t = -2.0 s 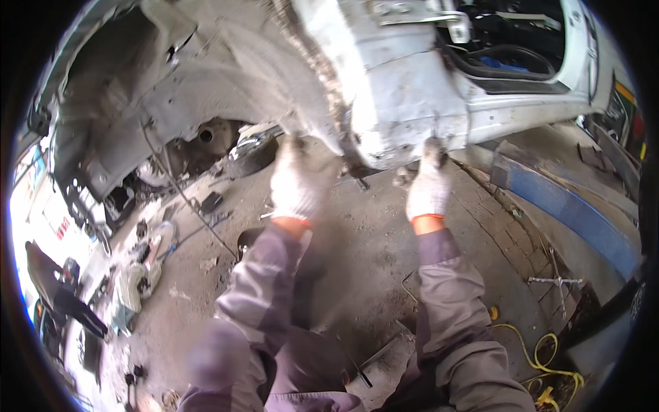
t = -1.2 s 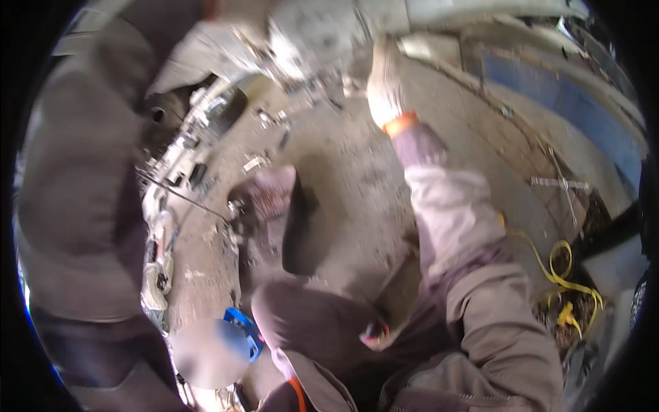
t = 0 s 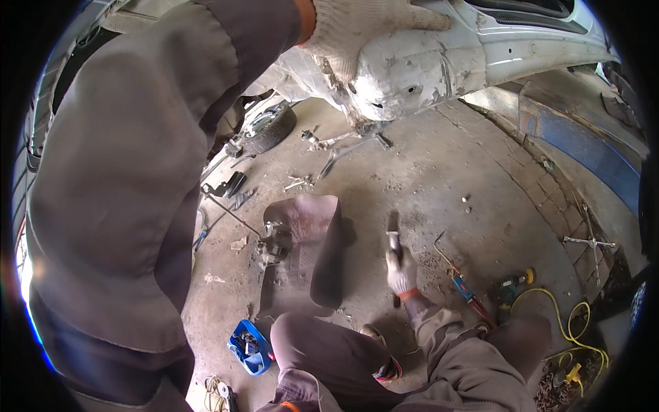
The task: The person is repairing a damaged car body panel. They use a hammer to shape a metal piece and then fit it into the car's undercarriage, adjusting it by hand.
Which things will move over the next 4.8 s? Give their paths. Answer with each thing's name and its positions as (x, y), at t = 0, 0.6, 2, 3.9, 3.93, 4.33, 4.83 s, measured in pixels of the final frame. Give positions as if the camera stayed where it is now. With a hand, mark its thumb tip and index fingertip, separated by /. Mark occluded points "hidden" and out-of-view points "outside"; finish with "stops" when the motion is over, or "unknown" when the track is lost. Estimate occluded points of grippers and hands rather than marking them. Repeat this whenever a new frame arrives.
white sheet-metal body panel piece: (414, 70) (414, 68) (455, 67) (383, 49) (388, 48) (381, 45) (360, 47)
hammer: (393, 242) (365, 155) (390, 163) (411, 184) (407, 168) (441, 145) (484, 145)
left hand: (361, 54)/(449, 13) (359, 54)/(443, 11) (423, 95)/(449, 21) (370, 82)/(344, 75) (372, 82)/(346, 75) (364, 81)/(340, 74) (349, 82)/(326, 74)
right hand: (389, 253)/(392, 254) (361, 171)/(372, 173) (377, 171)/(381, 177) (383, 181)/(383, 186) (378, 176)/(381, 184) (398, 155)/(389, 168) (429, 147)/(413, 154)

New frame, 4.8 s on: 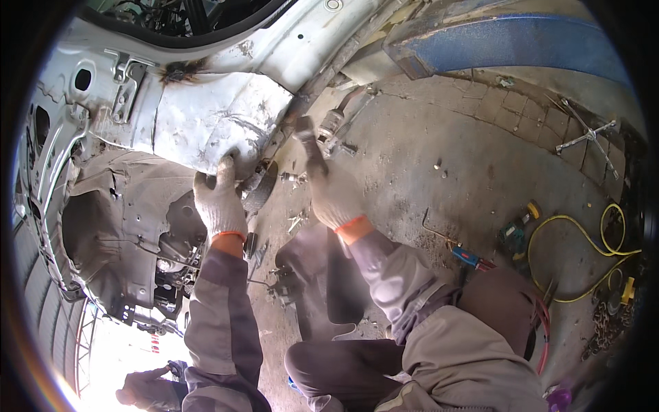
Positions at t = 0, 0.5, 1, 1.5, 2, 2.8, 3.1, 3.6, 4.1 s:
white sheet-metal body panel piece: (220, 122) (224, 118) (215, 127) (214, 121) (238, 134) (465, 183) hidden hidden hidden
hammer: (311, 150) (340, 155) (308, 144) (310, 144) (347, 142) hidden hidden hidden hidden
left hand: (223, 156)/(215, 155) (226, 154)/(225, 154) (213, 167)/(219, 163) (212, 160)/(219, 154) (193, 187)/(222, 160) (330, 175)/(442, 121) unknown
right hand: (314, 162)/(315, 172) (328, 160)/(327, 173) (302, 160)/(302, 179) (303, 157)/(303, 174) (337, 154)/(330, 177) unknown

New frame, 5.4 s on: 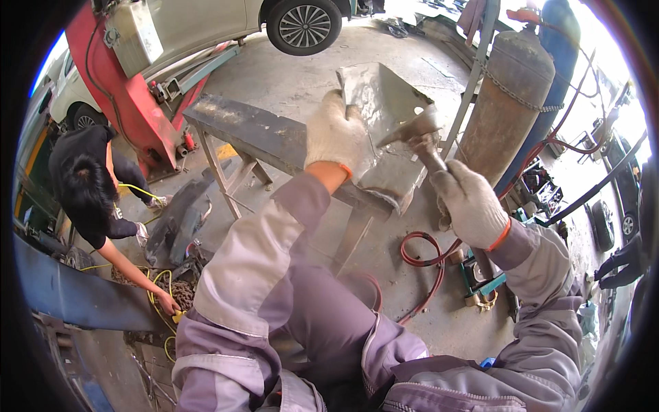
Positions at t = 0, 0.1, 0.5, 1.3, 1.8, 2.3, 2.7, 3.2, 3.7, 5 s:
white sheet-metal body panel piece: (383, 124) (383, 127) (387, 124) (390, 123) (388, 132) (367, 131) (378, 133) (372, 134) (384, 127) (391, 131)
hammer: (429, 154) (436, 169) (422, 188) (419, 172) (440, 158) (418, 183) (401, 179) (433, 153) (425, 157) (475, 195)
left hand: (353, 105)/(348, 99) (352, 107)/(346, 101) (354, 106)/(350, 98) (357, 108)/(352, 97) (356, 111)/(351, 101) (339, 126)/(324, 140) (337, 131)/(321, 149) (343, 127)/(329, 143) (357, 123)/(336, 130) (369, 123)/(352, 133)
right hand: (438, 179)/(437, 187) (433, 191)/(431, 193) (423, 206)/(428, 206) (429, 191)/(435, 196) (444, 182)/(445, 192) (433, 205)/(440, 209) (429, 185)/(436, 189) (444, 167)/(454, 173) (440, 184)/(443, 184) (460, 225)/(458, 223)

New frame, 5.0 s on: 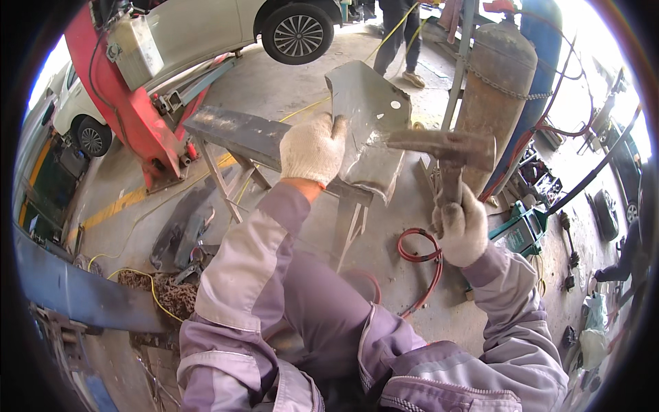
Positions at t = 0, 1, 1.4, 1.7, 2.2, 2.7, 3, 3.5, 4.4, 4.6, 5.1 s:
white sheet-metal body panel piece: (367, 126) (365, 125) (366, 127) (369, 123) (370, 127) (365, 133) (359, 136) (365, 138) (364, 129) (367, 132) (364, 139)
hammer: (450, 177) (431, 186) (427, 219) (430, 202) (422, 171) (431, 145) (422, 147) (425, 130) (414, 153) (430, 145) (426, 152)
left hand: (345, 120)/(332, 130) (343, 119)/(327, 133) (345, 117)/(330, 131) (348, 117)/(334, 128) (346, 120)/(330, 132) (337, 124)/(326, 133) (328, 132)/(318, 147) (331, 129)/(323, 141) (339, 122)/(329, 128) (337, 125)/(325, 132) (331, 131)/(320, 134)
right hand: (437, 206)/(436, 206) (438, 215)/(443, 216) (437, 241)/(443, 236) (429, 229)/(436, 228) (429, 197)/(438, 200) (433, 180)/(440, 181) (432, 171)/(444, 176) (430, 170)/(441, 172) (425, 181)/(440, 178) (425, 175)/(438, 175) (435, 178)/(450, 173)

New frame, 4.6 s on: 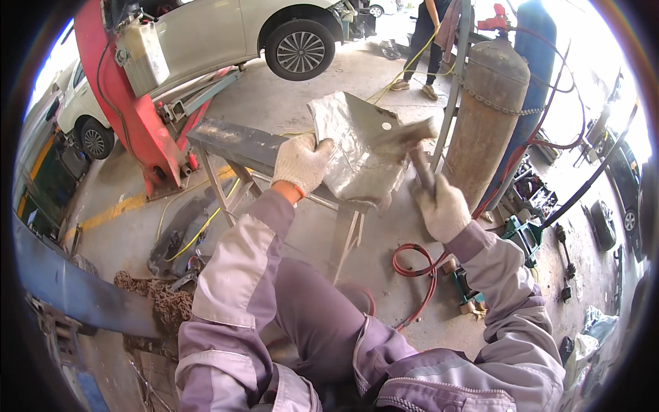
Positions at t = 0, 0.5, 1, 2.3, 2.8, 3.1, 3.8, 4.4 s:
hammer: (420, 161) (417, 167) (433, 164) (193, 244) (186, 369) (218, 379) hidden hidden
left hand: (332, 142)/(321, 148) (326, 148)/(316, 151) (317, 148)/(312, 156) unknown
right hand: (415, 189)/(428, 189) (425, 192)/(440, 188) (436, 192)/(450, 190) (188, 265)/(189, 258) (201, 364)/(194, 353) (229, 380)/(230, 374) unknown

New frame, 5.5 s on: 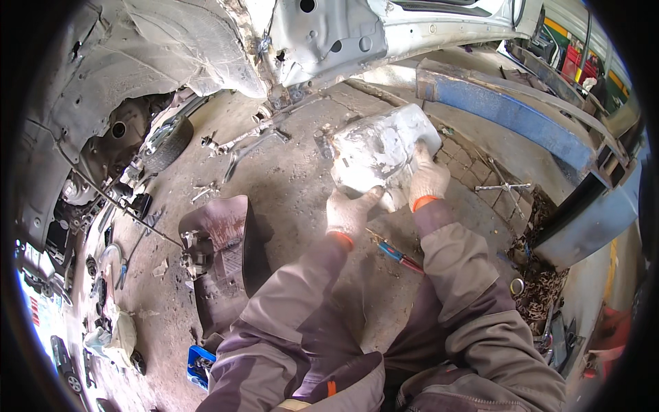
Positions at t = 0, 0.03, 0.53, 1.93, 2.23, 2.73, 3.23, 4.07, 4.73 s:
white sheet-metal body panel piece: (383, 152) (384, 153) (363, 147) (356, 157) (360, 158) (369, 156) (365, 153) (338, 144) (456, 115)
left hand: (377, 188)/(370, 191) (377, 187)/(371, 191) (344, 181)/(350, 180) (290, 176)/(313, 151) (307, 169)/(326, 149) (308, 169)/(333, 171) (337, 204)/(337, 187) (299, 180)/(309, 165) (421, 146)/(426, 138)
right hand: (418, 140)/(415, 149) (419, 139)/(416, 148) (416, 136)/(401, 137) (407, 152)/(386, 151) (407, 156)/(386, 152) (390, 175)/(381, 165) (363, 222)/(351, 206) (503, 278)/(503, 275) (443, 313)/(443, 317)

